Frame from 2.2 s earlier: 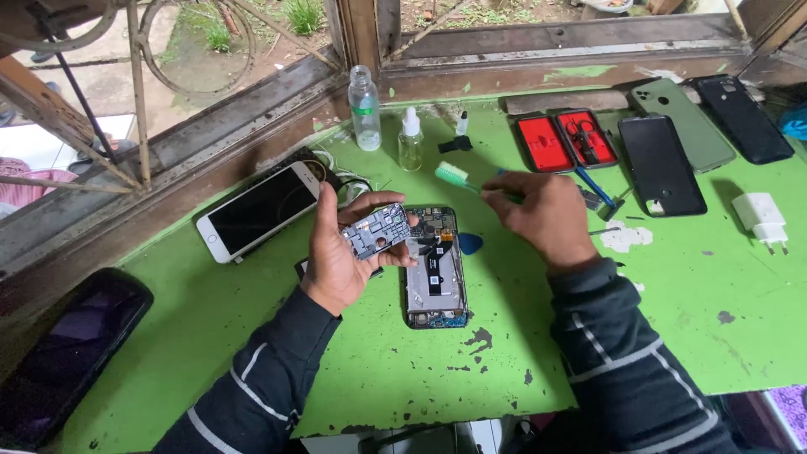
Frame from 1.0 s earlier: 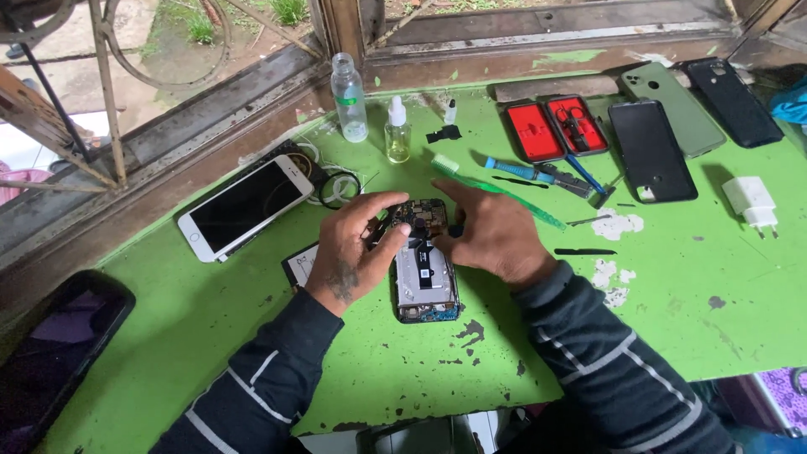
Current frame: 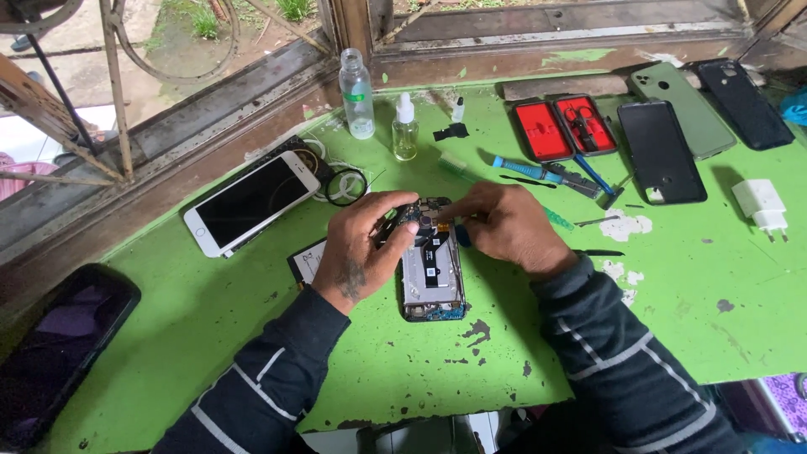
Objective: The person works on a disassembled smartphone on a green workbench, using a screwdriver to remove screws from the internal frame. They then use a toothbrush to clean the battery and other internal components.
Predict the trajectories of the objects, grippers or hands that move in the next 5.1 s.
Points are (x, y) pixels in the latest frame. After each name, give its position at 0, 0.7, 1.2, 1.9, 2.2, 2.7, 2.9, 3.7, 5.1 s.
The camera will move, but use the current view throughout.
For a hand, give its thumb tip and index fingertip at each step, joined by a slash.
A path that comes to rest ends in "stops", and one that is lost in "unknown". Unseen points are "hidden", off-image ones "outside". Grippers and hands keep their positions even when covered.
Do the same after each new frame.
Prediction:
phone circuit board: (419, 218) (425, 215) (426, 213) (430, 218) (431, 216) stops
left hand: (412, 220)/(417, 193) (418, 235)/(432, 213) (415, 235)/(427, 217) (422, 241)/(434, 200) (429, 247)/(440, 203) (446, 279)/(455, 218) (449, 292)/(460, 224) (459, 290)/(463, 221) (470, 297)/(443, 180)
right hand: (465, 221)/(438, 212) (465, 226)/(440, 214) (469, 227)/(441, 217) (471, 227)/(439, 219) (472, 231)/(440, 222) (468, 231)/(445, 221) (465, 230)/(445, 223) stops

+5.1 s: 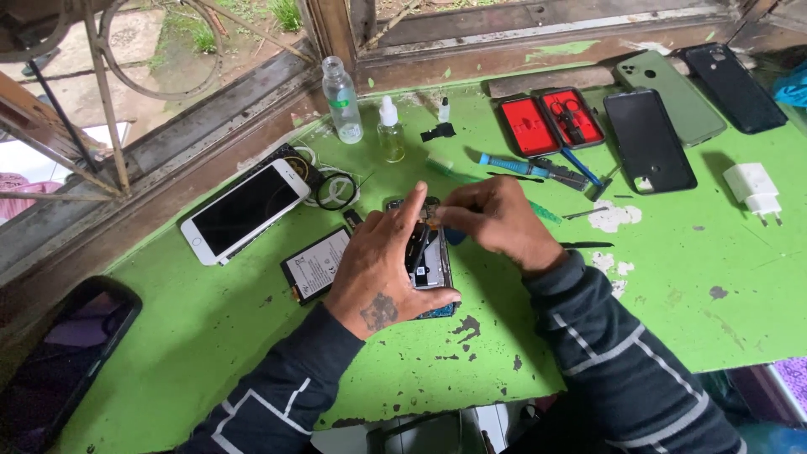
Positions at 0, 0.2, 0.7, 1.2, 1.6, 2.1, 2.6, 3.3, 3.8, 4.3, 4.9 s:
black plastic motherboard cover: hidden (416, 249) (433, 233) (438, 238) (408, 198) (420, 200) (418, 207) (416, 208) (417, 213) stops
left hand: (457, 293)/(424, 179) (454, 291)/(422, 181) (448, 275)/(394, 171) (407, 230)/(414, 206) (379, 208)/(365, 170) (399, 219)/(384, 174) (406, 229)/(408, 187) (403, 227)/(405, 188) (403, 231)/(404, 191) (403, 228)/(403, 193) (404, 228)/(399, 199)
right hand: (442, 217)/(434, 225) (423, 239)/(429, 256) (450, 212)/(441, 220) (447, 222)/(434, 221) (438, 205)/(430, 189) (449, 192)/(441, 183) (445, 198)/(441, 191) (445, 202)/(440, 190) (445, 201)/(437, 191) (446, 201)/(438, 187) (440, 206)/(431, 188)

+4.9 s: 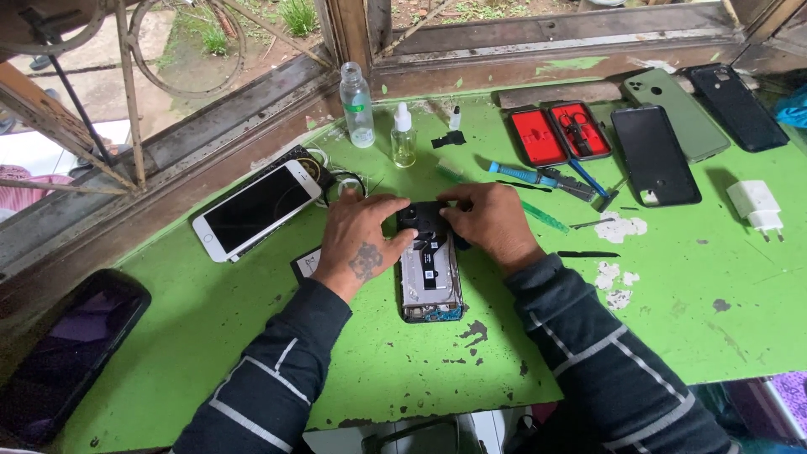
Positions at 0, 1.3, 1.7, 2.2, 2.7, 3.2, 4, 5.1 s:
green toothbrush: (467, 179) (467, 179) (467, 179) (467, 179) (467, 179) (467, 179) (467, 179) (512, 196)
left hand: (412, 232)/(407, 204) (409, 224)/(417, 206) (400, 226)/(419, 222) (406, 234)/(421, 221) (414, 242)/(432, 223) (416, 243)/(432, 223) (428, 235)/(426, 227) (433, 231)/(433, 226)
right hand: (447, 212)/(439, 194) (442, 216)/(435, 199) (441, 216)/(431, 202) (444, 214)/(437, 201) (459, 214)/(443, 193) (467, 216)/(448, 203) (467, 221)/(443, 208) (536, 222)/(539, 200)

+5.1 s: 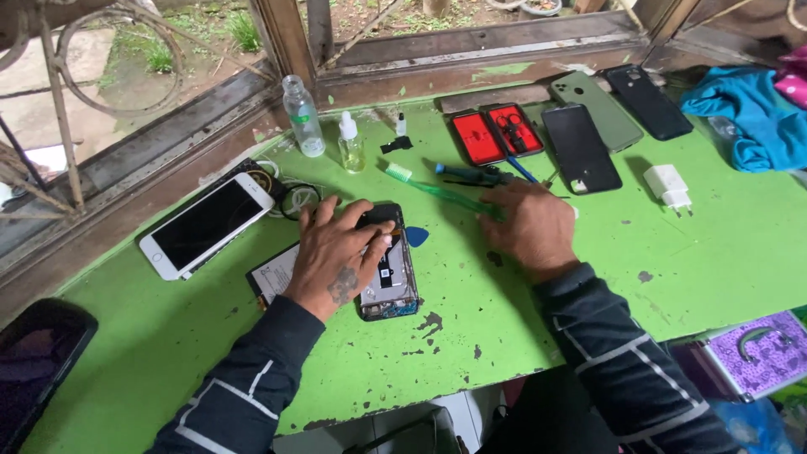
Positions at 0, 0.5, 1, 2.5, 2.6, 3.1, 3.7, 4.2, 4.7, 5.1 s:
left hand: (385, 234)/(387, 230) (384, 238)/(387, 232) (378, 236)/(382, 219) (480, 234)/(483, 224) (481, 232)/(482, 223) (476, 224)/(477, 229) (442, 190)/(441, 195) (415, 202)/(422, 207) (409, 192)/(417, 198) (404, 192)/(412, 196)
right hand: (481, 219)/(483, 198) (498, 207)/(495, 191) (501, 208)/(498, 196) (542, 227)/(535, 216) (541, 229)/(533, 218) (536, 227)/(531, 216) (545, 212)/(543, 205) (538, 200)/(535, 192) (504, 170)/(502, 159) (465, 182)/(462, 167)

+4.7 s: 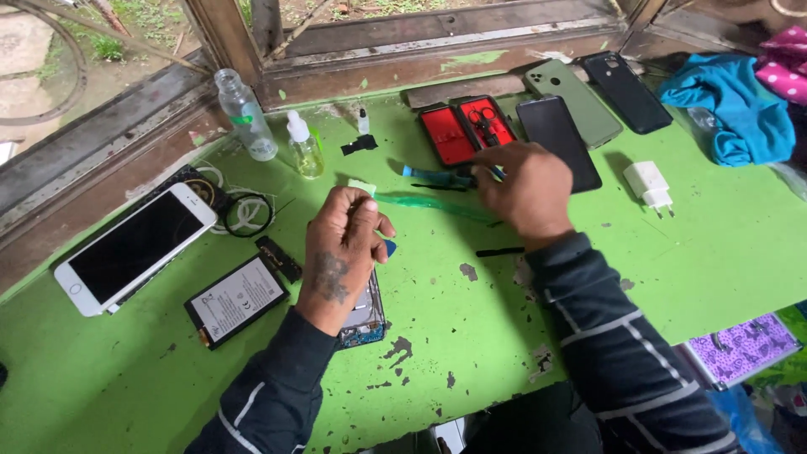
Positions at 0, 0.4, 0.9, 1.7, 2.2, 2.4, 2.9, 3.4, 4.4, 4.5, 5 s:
blue-handled screwdriver: (436, 177) (427, 175) (481, 131) (511, 125) (478, 155) (480, 157) (473, 161) stops
left hand: (370, 201)/(379, 207) (364, 201)/(374, 205) (381, 212)/(380, 215) (418, 242)/(418, 228) (397, 222)/(396, 185) (393, 221)/(393, 186) (397, 222)/(393, 183) (397, 223)/(393, 182) (394, 220)/(388, 183) stops
right hand: (478, 170)/(475, 158) (436, 184)/(432, 166) (481, 124)/(479, 120) (514, 117)/(517, 114) (489, 142)/(511, 90) (489, 151)/(518, 101) (480, 156)/(509, 109) (482, 153)/(513, 109) (477, 158)/(514, 112) stops

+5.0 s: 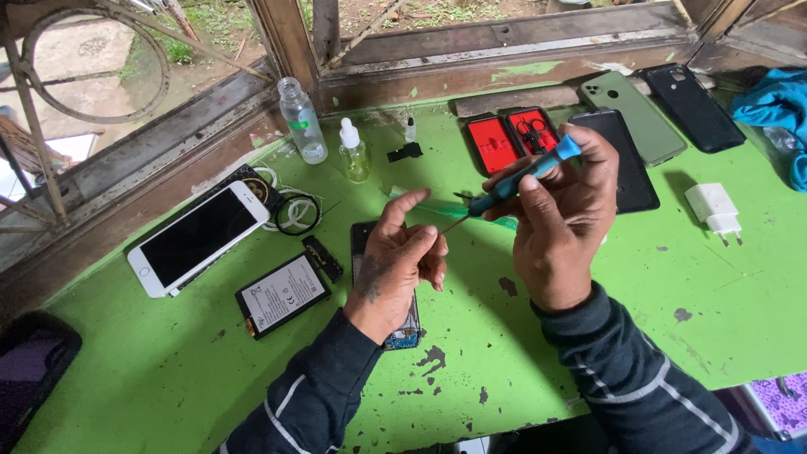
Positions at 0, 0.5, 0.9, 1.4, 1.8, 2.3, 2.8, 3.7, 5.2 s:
blue-handled screwdriver: (520, 180) (509, 187) (509, 187) (513, 181) (517, 178) (509, 175) (498, 175) (419, 157) (395, 199)
left hand: (434, 231)/(430, 194) (425, 224)/(419, 192) (423, 222)/(416, 190) (421, 220)/(414, 185) (416, 217)/(413, 186) (350, 230)/(355, 217) (393, 282)/(389, 241) (382, 267)/(385, 246) (349, 268)/(370, 228)
right hand: (524, 177)/(566, 136) (511, 179)/(560, 150) (505, 180)/(551, 148) (510, 177)/(557, 141) (514, 173)/(563, 139) (510, 166)/(555, 132) (496, 168)/(537, 135) (415, 154)/(435, 111) (391, 199)/(405, 159)

